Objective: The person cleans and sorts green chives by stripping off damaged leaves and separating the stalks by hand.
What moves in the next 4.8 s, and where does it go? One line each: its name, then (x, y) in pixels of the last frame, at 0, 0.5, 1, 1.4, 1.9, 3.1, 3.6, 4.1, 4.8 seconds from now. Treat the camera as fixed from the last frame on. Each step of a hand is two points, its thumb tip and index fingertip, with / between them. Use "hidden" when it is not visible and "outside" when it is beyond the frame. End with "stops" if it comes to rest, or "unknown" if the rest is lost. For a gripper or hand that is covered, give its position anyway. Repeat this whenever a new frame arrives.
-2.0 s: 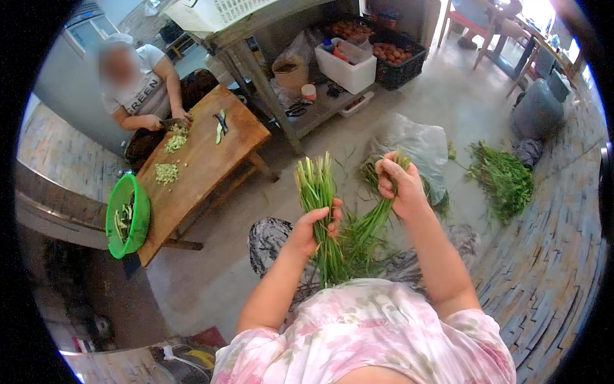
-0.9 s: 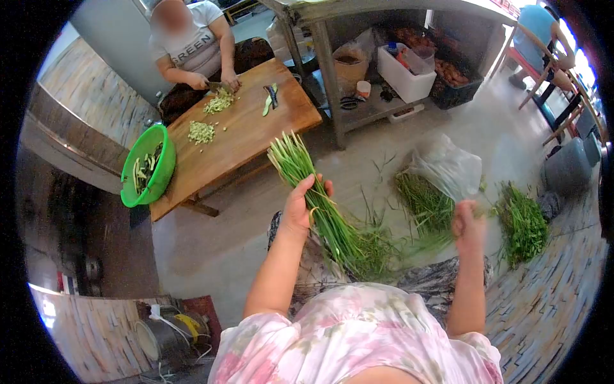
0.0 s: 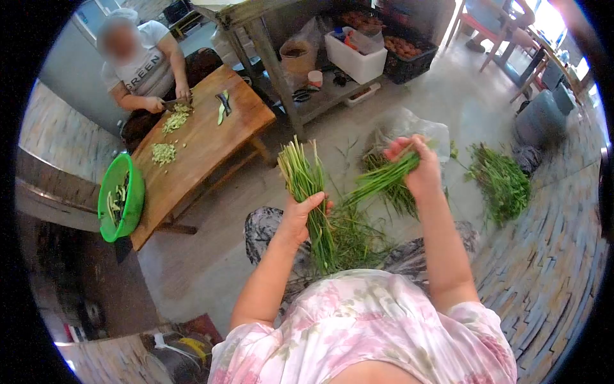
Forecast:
large bunch of green chives: (311, 198) (328, 199) (304, 204) (319, 205) (320, 205) (325, 203) (318, 205) (324, 206) (313, 208)
bunch of cleaned green chives: (390, 173) (370, 193) (400, 189) (377, 190) (388, 195) (376, 202) (395, 209) (380, 197) (385, 202)
left hand: (322, 195)/(318, 186) (340, 203)/(339, 195) (312, 201)/(314, 189) (333, 209)/(333, 201) (333, 210)/(332, 199) (338, 204)/(337, 194) (330, 201)/(327, 196) (337, 204)/(335, 202) (322, 201)/(323, 204)
right hand: (414, 134)/(413, 132) (346, 168)/(347, 169) (395, 154)/(397, 157) (351, 166)/(351, 162) (368, 180)/(368, 179) (354, 177)/(358, 179) (372, 187)/(371, 183) (382, 158)/(380, 166) (392, 149)/(395, 154)

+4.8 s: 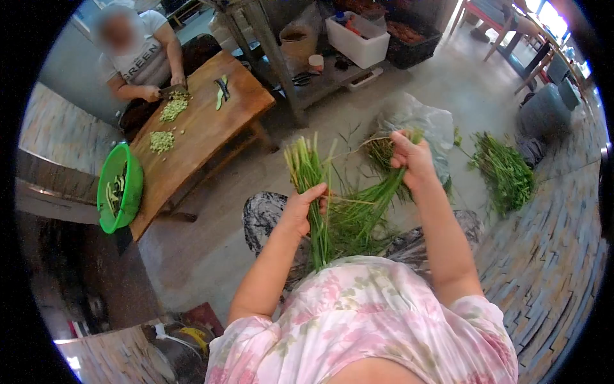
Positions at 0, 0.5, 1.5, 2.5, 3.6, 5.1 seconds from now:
large bunch of green chives: (313, 192) (310, 185) (259, 211) (336, 181) (273, 193) (303, 183)
bunch of cleaned green chives: (389, 186) (381, 179) (402, 173) (403, 184) (385, 195) (374, 204)
left hand: (323, 185)/(324, 188) (321, 181)/(320, 178) (257, 192)/(257, 190) (353, 182)/(352, 176) (277, 177)/(276, 173) (319, 174)/(314, 160)
right hand: (396, 132)/(399, 137) (362, 175)/(365, 174) (430, 129)/(424, 127) (388, 149)/(390, 151) (379, 152)/(383, 159) (352, 177)/(353, 178)

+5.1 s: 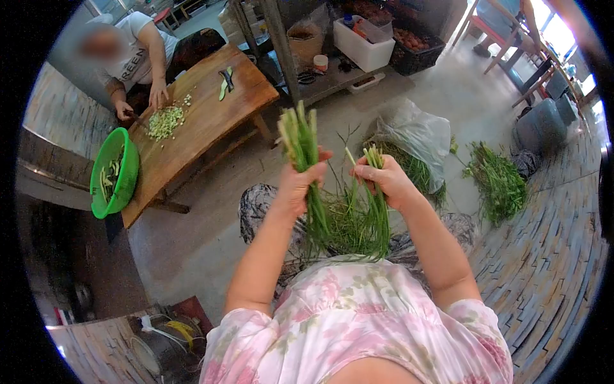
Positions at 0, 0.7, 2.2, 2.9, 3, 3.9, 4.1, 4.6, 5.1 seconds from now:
large bunch of green chives: (308, 173) (335, 185) (336, 175) (338, 176) (339, 176) (312, 175) (325, 182) (330, 183) (337, 185)
left hand: (325, 165)/(319, 151) (353, 186)/(356, 173) (349, 174)/(346, 168) (358, 183)/(356, 176) (359, 182)/(357, 176) (325, 162)/(322, 159) (342, 178)/(340, 169) (342, 173)/(341, 172) (356, 186)/(353, 174)
right hand: (357, 169)/(357, 171) (364, 163)/(362, 166) (354, 178)/(354, 181) (363, 182)/(361, 190) (363, 181)/(361, 190) (371, 183)/(367, 182) (375, 165)/(373, 163) (367, 154)/(369, 157) (374, 154)/(368, 156)

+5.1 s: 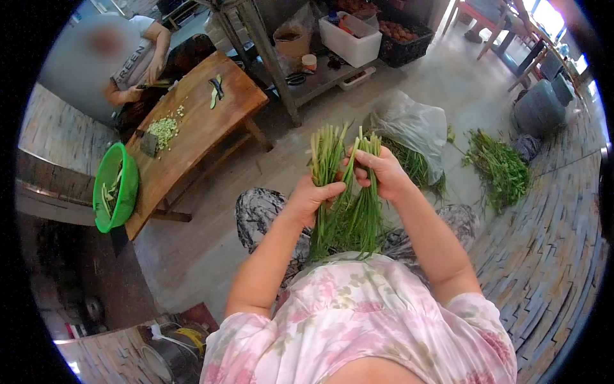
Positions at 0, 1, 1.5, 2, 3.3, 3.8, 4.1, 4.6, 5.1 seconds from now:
large bunch of green chives: (324, 184) (299, 189) (344, 192) (344, 192) (312, 186) (317, 186) (278, 187) (330, 178) (334, 191)
bunch of cleaned green chives: (367, 190) (391, 184) (384, 186) (382, 184) (389, 185) (370, 189) (385, 186) (381, 195) (529, 234)
left hand: (343, 184)/(340, 172) (317, 185)/(313, 180) (358, 197)/(355, 191) (359, 195)/(356, 190) (323, 177)/(321, 174) (333, 181)/(330, 177) (283, 168)/(284, 168) (350, 179)/(345, 173) (348, 175)/(344, 172)
right hand: (359, 151)/(353, 153) (411, 131)/(409, 134) (394, 134)/(394, 136) (390, 136)/(389, 138) (380, 140)/(382, 143) (361, 152)/(362, 152) (389, 139)/(390, 140) (357, 168)/(357, 165) (541, 220)/(538, 220)

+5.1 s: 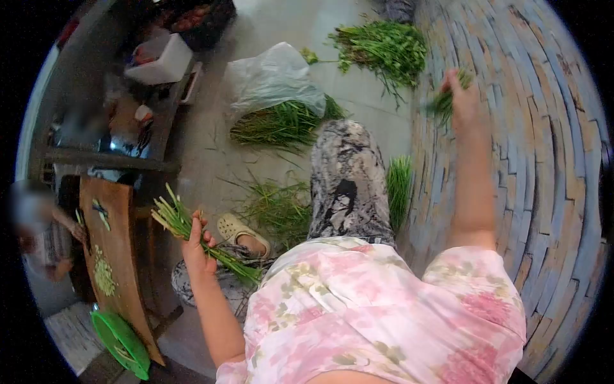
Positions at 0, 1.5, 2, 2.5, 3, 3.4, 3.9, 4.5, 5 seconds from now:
large bunch of green chives: (200, 238) (198, 236) (178, 248) (175, 251) (171, 255) (174, 258) (176, 254) (169, 254) (175, 275)
small bunch of green chives: hidden hidden hidden hidden hidden hidden (181, 216) (170, 212) (193, 177)
left hand: (196, 218)/(196, 213) (197, 226)/(205, 216) (171, 235)/(175, 228) (169, 243)/(174, 234) (168, 245)/(170, 237) (174, 249)/(176, 244) (178, 244)/(184, 234) (162, 242)/(167, 239) (161, 262)/(168, 259)
right hand: (451, 71)/(447, 75) (198, 204)/(203, 204) (191, 184)/(192, 185) (234, 152)/(233, 153) (179, 197)/(186, 200) (177, 160)/(181, 162) (154, 202)/(159, 207) (157, 189)/(159, 192) (174, 144)/(177, 146)

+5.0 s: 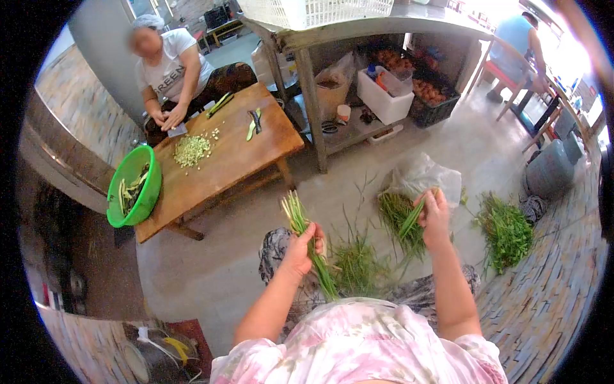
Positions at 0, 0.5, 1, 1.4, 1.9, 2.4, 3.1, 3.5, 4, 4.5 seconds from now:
large bunch of green chives: (309, 242) (345, 240) (355, 245) (328, 248) (357, 232) (352, 240) (341, 240) (290, 231) (359, 233) (340, 237)
small bunch of green chives: (414, 217) (395, 236) (388, 235) (413, 237) (398, 245) (404, 241) (402, 245) (405, 244) (403, 243) (419, 237)
left hand: (313, 224)/(317, 228) (344, 228)/(361, 244) (358, 234)/(369, 253) (332, 231)/(341, 238) (376, 226)/(375, 216) (370, 235)/(368, 238) (338, 224)/(350, 225) (294, 209)/(296, 208) (378, 240)/(371, 234) (357, 237)/(352, 234)
right hand: (428, 191)/(425, 193) (386, 215)/(385, 218) (374, 218)/(370, 218) (422, 197)/(422, 198) (384, 225)/(382, 225) (401, 214)/(401, 214) (400, 210)/(402, 216) (416, 205)/(417, 212) (387, 221)/(390, 227) (415, 210)/(415, 221)

